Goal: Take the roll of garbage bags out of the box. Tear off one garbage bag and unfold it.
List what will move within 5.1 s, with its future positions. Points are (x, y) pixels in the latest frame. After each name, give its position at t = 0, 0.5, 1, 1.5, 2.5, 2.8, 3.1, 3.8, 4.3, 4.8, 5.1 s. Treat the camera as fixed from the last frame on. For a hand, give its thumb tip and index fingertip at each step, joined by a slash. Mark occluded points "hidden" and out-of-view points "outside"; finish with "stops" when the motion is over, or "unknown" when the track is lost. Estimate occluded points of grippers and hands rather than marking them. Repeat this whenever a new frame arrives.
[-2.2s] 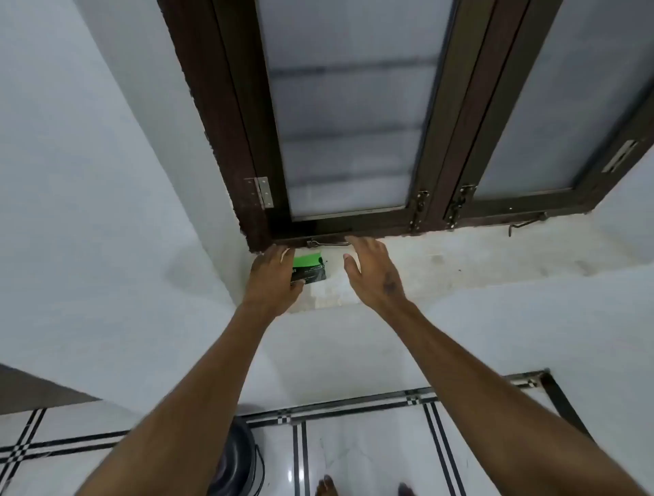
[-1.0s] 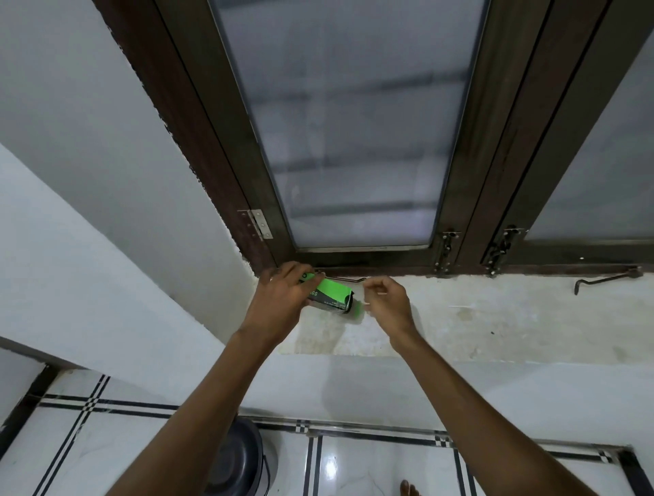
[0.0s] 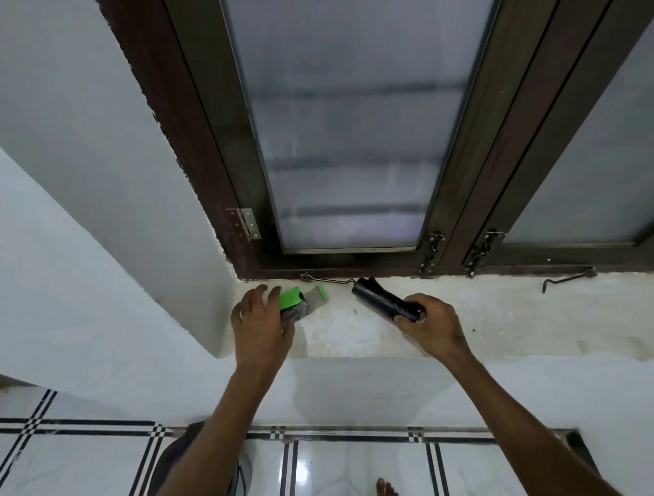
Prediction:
green and black garbage bag box: (280, 309) (268, 318) stops
black roll of garbage bags: (388, 302) (402, 309) (431, 305) (439, 302) (457, 303) (447, 304) (451, 302) (457, 298) (432, 290) (407, 286) (392, 285)
single black garbage bag: hidden hidden (461, 307) (511, 308) (562, 309) (562, 312) (565, 312) (575, 303) (573, 304) (539, 321) (539, 321)
left hand: (285, 327)/(275, 299) (387, 286)/(415, 303) (435, 274)/(449, 288) (464, 292)/(452, 300) (484, 289)/(478, 294) (472, 293)/(464, 296) (470, 292)/(466, 291) (477, 291)/(476, 282) (443, 269)/(443, 274) (410, 269)/(416, 269) (388, 267)/(399, 266)
right hand: (399, 320)/(401, 307) (414, 315)/(421, 314) (503, 294)/(500, 296) (613, 298)/(613, 298) (486, 287)/(486, 290) (511, 286)/(518, 285) (522, 279)/(527, 283) (476, 292)/(484, 293) (488, 274)/(483, 276) (447, 285)/(445, 263) (419, 281)/(414, 268)

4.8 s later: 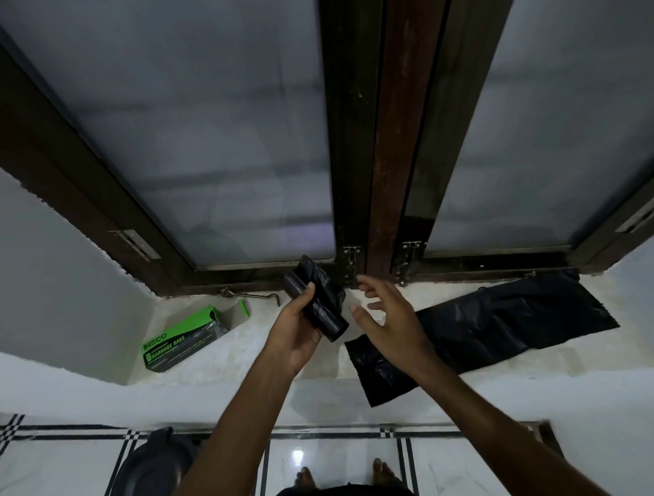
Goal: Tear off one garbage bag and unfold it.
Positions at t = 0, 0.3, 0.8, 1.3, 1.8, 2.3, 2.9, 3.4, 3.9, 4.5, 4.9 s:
green and black garbage bag box: (185, 339) (185, 339) (185, 339) (185, 339) (197, 329) (213, 317) (215, 318) (210, 325) (181, 332) stops
black roll of garbage bags: (317, 305) (298, 306) (260, 293) (246, 302) (247, 305) (238, 306) hidden hidden hidden hidden hidden
single black garbage bag: (480, 329) (480, 329) (480, 329) (480, 329) (480, 329) (480, 329) (480, 329) (480, 329) (480, 329) (458, 326) (445, 327)
left hand: (317, 287)/(330, 284) (292, 286)/(309, 283) (255, 283)/(257, 277) (230, 308)/(217, 305) (205, 347)/(200, 313) (221, 333)/(212, 296) (223, 338)/(215, 300) (211, 347)/(215, 309) (235, 333)/(220, 294) (470, 342)/(482, 339) (508, 341)/(519, 342)
right hand: (353, 305)/(355, 279) (321, 302)/(326, 284) (290, 297)/(281, 275) (270, 310)/(266, 290) (266, 308)/(257, 294) (271, 284)/(259, 275) (239, 303)/(233, 296) (237, 325)/(235, 295) (282, 308)/(263, 303) (583, 303)/(604, 307) (567, 318)/(577, 317)

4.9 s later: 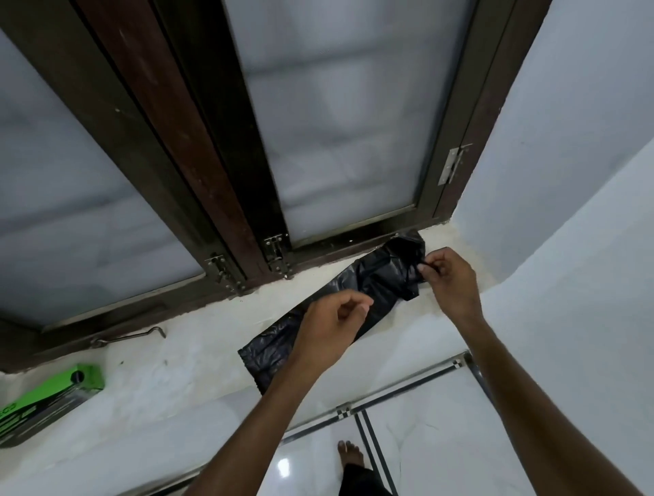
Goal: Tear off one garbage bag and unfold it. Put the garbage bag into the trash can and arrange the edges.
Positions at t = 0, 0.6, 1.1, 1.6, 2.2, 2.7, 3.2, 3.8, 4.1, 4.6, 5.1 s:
single black garbage bag: (339, 305) (277, 426) outside outside hidden hidden hidden outside outside outside outside
left hand: (365, 306)/(375, 304) (268, 460)/(272, 473) outside outside unknown
right hand: (421, 268)/(426, 265) (328, 455)/(335, 466) outside unknown

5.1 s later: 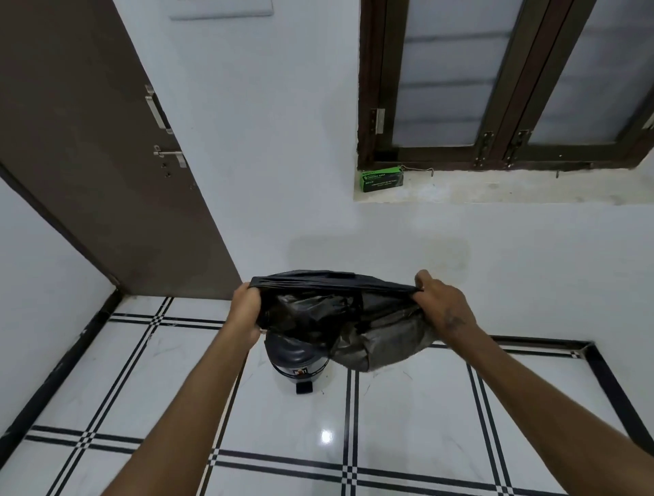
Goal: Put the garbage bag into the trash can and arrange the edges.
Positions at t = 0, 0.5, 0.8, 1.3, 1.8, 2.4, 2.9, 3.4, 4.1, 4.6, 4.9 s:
single black garbage bag: (343, 317) (356, 310) (348, 304) (348, 308) (345, 352) (337, 286) (346, 338) (336, 324) (341, 320) (358, 341) (353, 354)
left hand: (267, 289)/(275, 281) (268, 312)/(261, 306) (253, 305)/(253, 298) (291, 278)/(294, 288) (274, 362)/(263, 375) (251, 351)/(260, 331) (263, 292)/(262, 290) (233, 375)/(246, 367) (247, 289)/(247, 284) (251, 334)/(260, 333) (254, 338)/(263, 331)
right hand: (421, 302)/(420, 295) (444, 294)/(443, 283) (431, 295)/(434, 292) (406, 263)/(386, 256) (441, 355)/(415, 362) (417, 331)/(408, 327) (427, 273)/(419, 262) (443, 355)/(417, 350) (423, 281)/(422, 263) (428, 308)/(417, 298) (419, 316)/(418, 313)

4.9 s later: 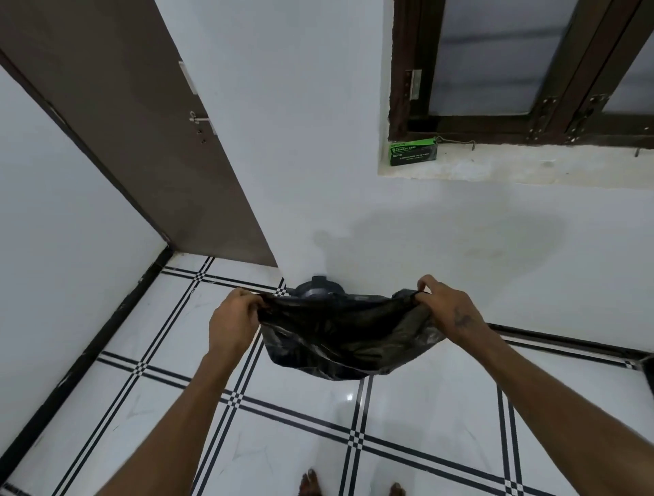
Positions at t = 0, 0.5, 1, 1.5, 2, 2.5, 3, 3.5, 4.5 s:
single black garbage bag: (345, 333) (320, 334) (273, 279) (281, 293) (287, 276) (284, 266) (254, 248) (251, 218) (272, 260)
left hand: (252, 306)/(262, 301) (230, 294)/(228, 300) (197, 252)/(193, 251) (205, 288)/(206, 293) (207, 265)/(205, 265) (210, 280)/(212, 281) (177, 258)/(180, 263) (186, 260)/(186, 254) (199, 276)/(213, 277)
right hand: (421, 304)/(421, 301) (394, 283)/(382, 280) (360, 257)/(359, 238) (355, 292)/(354, 275) (383, 276)/(373, 268) (348, 279)/(343, 251) (333, 254)/(331, 249) (323, 238)/(322, 232) (338, 283)/(332, 284)

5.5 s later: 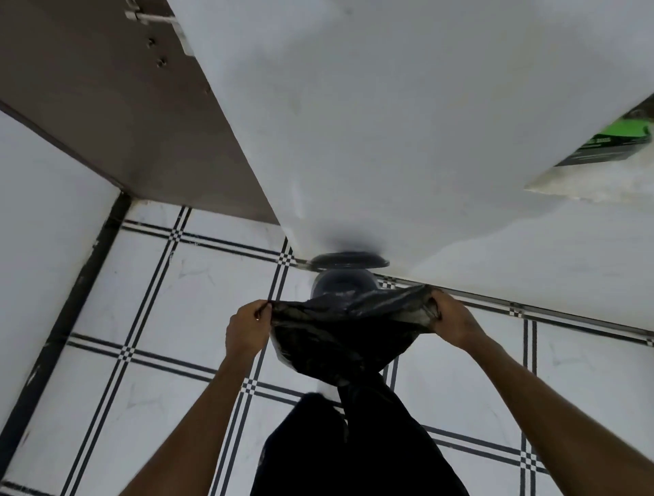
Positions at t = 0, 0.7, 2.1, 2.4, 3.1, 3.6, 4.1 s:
single black garbage bag: (345, 332) (360, 300) (350, 302) (344, 293) (346, 289) (345, 282) (345, 288)
left hand: (267, 307)/(271, 308) (295, 326)/(306, 315) (319, 313)/(321, 306) (300, 298)/(299, 293) (301, 281)/(302, 274) (305, 273)/(305, 269) (312, 303)/(313, 294)
right hand: (427, 321)/(426, 305) (418, 332)/(422, 294) (385, 326)/(381, 315) (384, 296)/(385, 293) (394, 297)/(385, 284) (391, 284)/(384, 265) (384, 316)/(380, 302)

